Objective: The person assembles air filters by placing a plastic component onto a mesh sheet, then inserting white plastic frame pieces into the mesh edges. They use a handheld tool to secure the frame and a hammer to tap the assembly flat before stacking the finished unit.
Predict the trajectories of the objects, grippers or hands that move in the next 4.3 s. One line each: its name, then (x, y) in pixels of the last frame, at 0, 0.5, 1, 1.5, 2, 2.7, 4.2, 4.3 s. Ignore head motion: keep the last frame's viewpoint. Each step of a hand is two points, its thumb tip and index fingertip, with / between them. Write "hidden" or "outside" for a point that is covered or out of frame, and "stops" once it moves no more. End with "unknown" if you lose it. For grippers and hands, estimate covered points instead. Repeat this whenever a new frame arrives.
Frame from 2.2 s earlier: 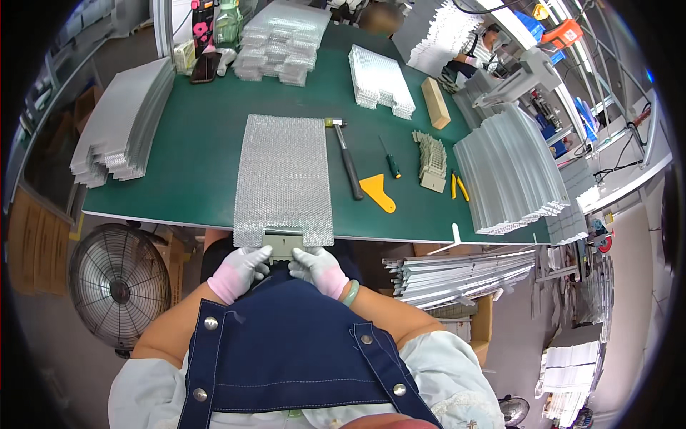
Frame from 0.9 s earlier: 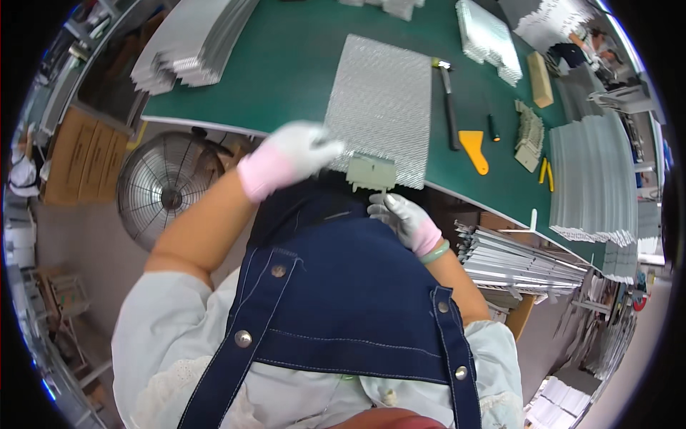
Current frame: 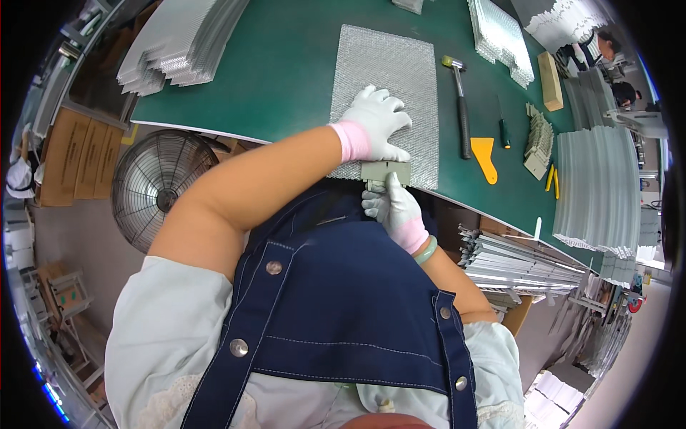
gray-green plastic latch: (385, 174) (384, 190) (386, 186) (385, 193) (375, 176) stops
left hand: (401, 157)/(407, 123) (390, 160)/(407, 138) (394, 161)/(411, 138) (392, 168)/(410, 146) (372, 199)/(412, 169) (377, 199)/(392, 144) (446, 178)/(462, 188) (443, 174)/(461, 185)
right hand: (393, 172)/(368, 187) (397, 182)/(373, 193) (392, 187)/(371, 191) (390, 194)/(370, 200) (448, 231)/(442, 232) (477, 272)/(471, 281) (637, 315)/(634, 306) (640, 320)/(637, 311)

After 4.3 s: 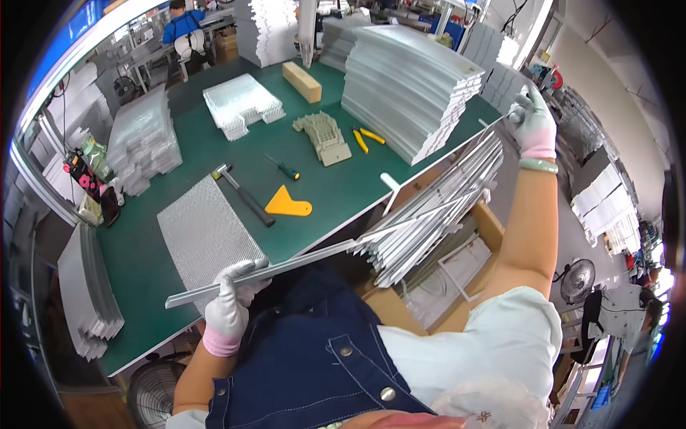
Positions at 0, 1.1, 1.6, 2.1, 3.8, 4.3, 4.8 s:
long white frame strip: (364, 238) (361, 278) (271, 260) (275, 257) (264, 276) (271, 271) (271, 268)
left hand: (221, 277)/(248, 263) (208, 323)/(206, 302) (186, 304)/(184, 298) (208, 320)/(203, 329) (212, 336)/(218, 330) (220, 332)/(228, 331) (215, 318)/(222, 316)
right hand: (534, 88)/(522, 91) (435, 196)/(437, 180) (273, 268)/(265, 242) (282, 273)/(282, 257) (270, 281)/(270, 282) (281, 268)/(272, 273) (273, 272)/(268, 274)

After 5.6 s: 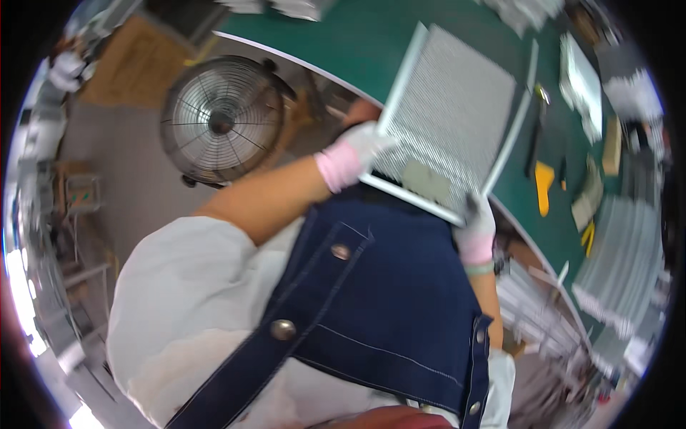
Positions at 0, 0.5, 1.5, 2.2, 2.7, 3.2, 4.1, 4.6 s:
silver mesh sheet: (448, 116) (445, 120) (452, 127) (457, 140) (474, 119) (483, 96) (517, 93) (451, 192)
gray-green plastic latch: (426, 182) (426, 180) (431, 181) (425, 204) (420, 215) (457, 176) (528, 236) (527, 284)
long white frame strip: (488, 188) (489, 188) (489, 195) (503, 196) (519, 207) (546, 176) (606, 187) (554, 188)
left hand: (396, 143)/(395, 147) (393, 140)/(399, 138) (402, 152)/(409, 150) (405, 155)/(411, 159) (422, 102)/(429, 89) (455, 42)/(462, 39) (479, 123)/(483, 115) (526, 212)/(550, 181)
right hand: (460, 206)/(469, 186) (474, 188)/(471, 182) (469, 192)/(463, 187) (491, 195)/(482, 188) (501, 209)/(502, 186) (553, 141)/(543, 132) (593, 165)/(583, 159) (524, 199)/(538, 183)

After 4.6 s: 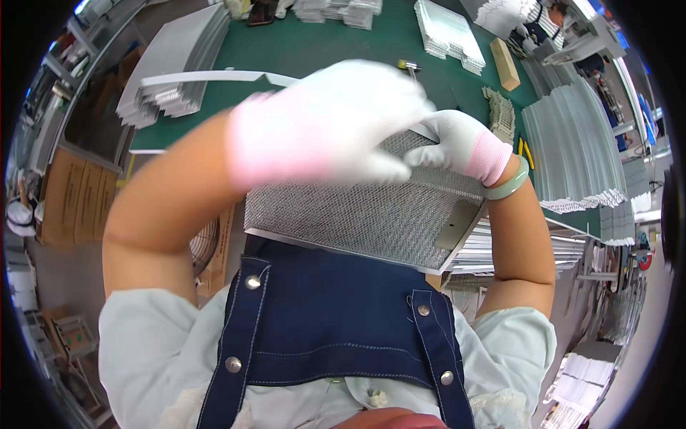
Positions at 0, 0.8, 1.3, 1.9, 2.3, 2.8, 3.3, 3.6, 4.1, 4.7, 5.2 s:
silver mesh sheet: (359, 193) (359, 192) (355, 192) (342, 191) (340, 190) (332, 196) (326, 199) (325, 194) (328, 197) (378, 46) (409, 218)
gray-green plastic latch: (457, 224) (458, 224) (457, 220) (450, 217) (448, 219) (441, 216) (435, 219) (435, 219) (436, 219) (397, 160) (370, 139)
long white frame strip: (431, 134) (434, 141) (431, 138) (414, 134) (403, 128) (398, 133) (396, 130) (391, 127) (394, 133) (482, 57) (448, 180)
left hand: (390, 169)/(400, 132) (412, 151)/(397, 139) (407, 149)/(386, 129) (321, 121)/(302, 116) (326, 121)/(311, 116) (306, 131)/(297, 133) (281, 129)/(272, 128) (279, 122)/(266, 120) (291, 132)/(289, 124) (316, 74)/(311, 50) (335, 152)/(338, 142)
right hand: (405, 160)/(419, 139) (443, 151)/(446, 158) (431, 147)/(454, 151) (424, 145)/(444, 146) (368, 124)/(382, 123) (355, 131)/(363, 132) (346, 129)/(367, 129) (351, 123)/(371, 127) (354, 128)/(367, 132) (463, 64)/(459, 69) (402, 142)/(403, 135)

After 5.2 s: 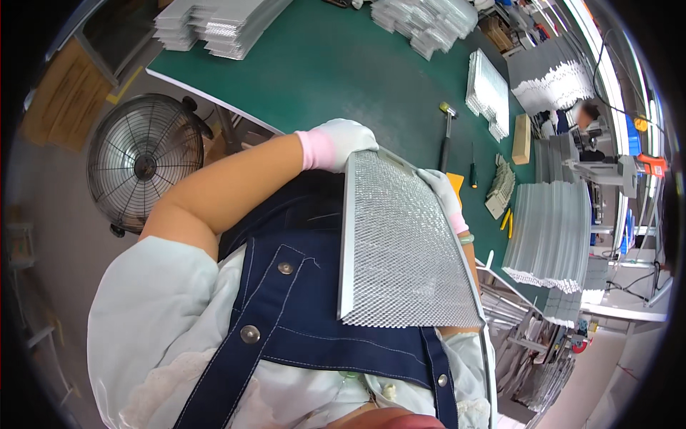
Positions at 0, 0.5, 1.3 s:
silver mesh sheet: (402, 247) (478, 142) (482, 103)
gray-green plastic latch: (394, 163) (396, 154) (434, 143)
long white frame strip: (449, 227) (470, 186) (520, 151)
left hand: (361, 163)/(367, 154) (371, 136)/(367, 127) (496, 51)/(491, 41)
right hand: (421, 177)/(421, 170) (420, 179)/(425, 166) (546, 118)/(591, 120)

